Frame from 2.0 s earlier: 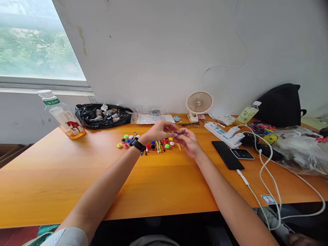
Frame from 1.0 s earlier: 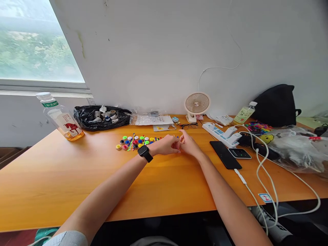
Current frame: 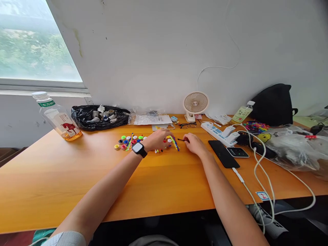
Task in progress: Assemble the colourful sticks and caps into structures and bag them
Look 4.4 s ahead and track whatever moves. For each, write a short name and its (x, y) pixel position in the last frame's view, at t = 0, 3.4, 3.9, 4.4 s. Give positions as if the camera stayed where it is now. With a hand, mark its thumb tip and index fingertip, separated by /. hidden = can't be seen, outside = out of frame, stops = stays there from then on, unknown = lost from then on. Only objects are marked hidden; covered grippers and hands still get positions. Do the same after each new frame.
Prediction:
black arrow stick: (182, 140) (177, 144) stops
left hand: (172, 143)/(175, 138) (130, 139)/(130, 132) stops

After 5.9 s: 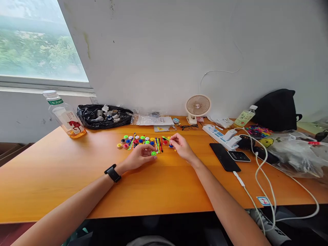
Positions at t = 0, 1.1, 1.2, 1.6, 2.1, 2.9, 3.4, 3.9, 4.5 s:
green round cap: (154, 154) (155, 153) (156, 154) (157, 152) (157, 150) (158, 153) (158, 153) (156, 154) (155, 164)
green arrow stick: hidden (157, 153) (157, 154) (157, 152) (157, 152) (158, 153) (159, 155) (156, 155) (155, 165)
left hand: (158, 158)/(157, 153) (159, 155)/(159, 152) (159, 157)/(160, 153) (157, 151)/(159, 152) (156, 150)/(156, 149) (157, 153)/(158, 151) (157, 153)/(158, 150) (149, 140)/(156, 151) (158, 169)/(155, 164)
right hand: (169, 140)/(171, 141) (157, 154)/(160, 155) (157, 156)/(160, 157) (159, 154)/(162, 154) (170, 138)/(162, 139) (166, 141)/(170, 153) (162, 147)/(169, 153) (167, 140)/(170, 150) (166, 141)/(169, 151)

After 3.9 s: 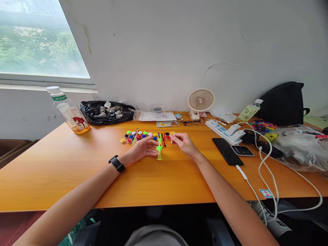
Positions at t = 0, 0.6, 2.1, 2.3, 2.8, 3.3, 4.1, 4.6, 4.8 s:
green round cap: (159, 148) (159, 158) (148, 158) stops
green arrow stick: (159, 150) (159, 159) (148, 160) stops
left hand: (153, 135)/(159, 145) (162, 163)/(159, 158) (157, 155)/(154, 157) (157, 153)/(156, 155) (139, 133)/(139, 127) (145, 137)/(146, 129) (151, 134)/(151, 126) (130, 127)/(129, 127) (130, 129)/(129, 127)
right hand: (170, 135)/(173, 145) (169, 135)/(172, 146) (181, 138)/(181, 139) (181, 137)/(181, 139) (184, 135)/(184, 136) (153, 138)/(152, 131) (152, 135)/(152, 127) (181, 132)/(179, 130) (183, 133)/(183, 133)

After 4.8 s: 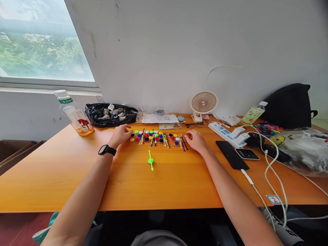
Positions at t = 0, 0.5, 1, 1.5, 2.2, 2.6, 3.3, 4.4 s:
red round cap: hidden (173, 139) (173, 139) (173, 139) (173, 138) (169, 135) hidden (162, 141)
black arrow stick: (185, 143) (185, 141) (185, 141) (187, 141) (192, 141) stops
left hand: (132, 131)/(132, 129) (146, 135)/(145, 129) (153, 145)/(155, 131) (154, 142)/(156, 131) (159, 138)/(161, 134) (163, 136)/(164, 134) (164, 137)/(164, 135) (164, 143)/(164, 138)
right hand: (186, 135)/(185, 135) (186, 138)/(184, 136) (189, 135)/(185, 134) (175, 143)/(178, 139) (172, 139)/(172, 138) (169, 137)/(168, 134) (170, 136)/(170, 137) (164, 140)/(165, 137)

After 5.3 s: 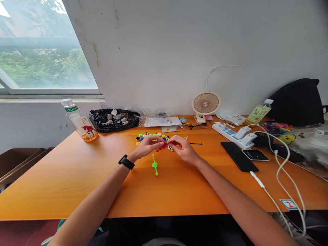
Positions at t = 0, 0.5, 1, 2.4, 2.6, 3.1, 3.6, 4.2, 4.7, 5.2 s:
green round cap: (155, 165) (155, 165) (155, 165) (159, 159) (159, 159) (159, 158) (156, 156) hidden hidden hidden
green arrow stick: (155, 165) (155, 165) (155, 165) (158, 159) (159, 158) (159, 158) (156, 156) (157, 154) stops
red round cap: (164, 146) (164, 144) (165, 145) (165, 158) (165, 157) (165, 157) (164, 157) (164, 155) hidden hidden
red arrow stick: (162, 147) (164, 145) (164, 148) (163, 156) (163, 154) (164, 155) (166, 155) (167, 154) (163, 152) (164, 152)
left hand: (165, 145)/(166, 145) (164, 144)/(163, 143) (164, 145)/(163, 144) (160, 163)/(154, 165) (158, 161)/(155, 161) (162, 160)/(160, 152) (159, 159)/(158, 156) (167, 159)/(166, 156) (161, 159)/(160, 155) (161, 159)/(160, 155)
right hand: (169, 144)/(167, 145) (173, 141)/(168, 151) (169, 144)/(171, 146) (166, 159)/(171, 161) (166, 159)/(169, 160) (168, 157)/(169, 158) (171, 147)/(172, 150) (187, 141)/(185, 142) (187, 143)/(184, 143) (186, 143)/(185, 144)

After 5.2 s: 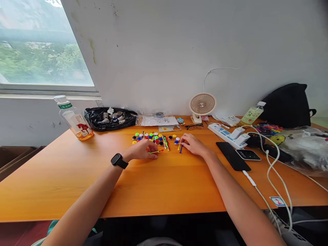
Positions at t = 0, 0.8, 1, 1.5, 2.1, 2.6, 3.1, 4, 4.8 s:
white round cap: (178, 139) (170, 141) (168, 142) (162, 143) (161, 142) (161, 141) (161, 141) (162, 141) (162, 144)
white arrow stick: hidden (180, 138) (180, 137) (165, 145) (167, 143) (165, 140) (165, 142) (166, 144) (164, 145)
left hand: (158, 158)/(156, 155) (157, 159)/(156, 153) (160, 149)/(159, 147) (165, 143)/(167, 143) (163, 141)/(164, 140) (165, 142)/(164, 140) (164, 143)/(163, 138) (166, 145)/(164, 139) (161, 148)/(162, 146)
right hand: (182, 143)/(181, 144) (179, 139)/(178, 139) (178, 137)/(177, 137) (164, 146)/(161, 145) (170, 140)/(166, 143) (171, 140)/(163, 138) (168, 139)/(167, 138) (166, 142)/(165, 143) (166, 145)/(164, 146)

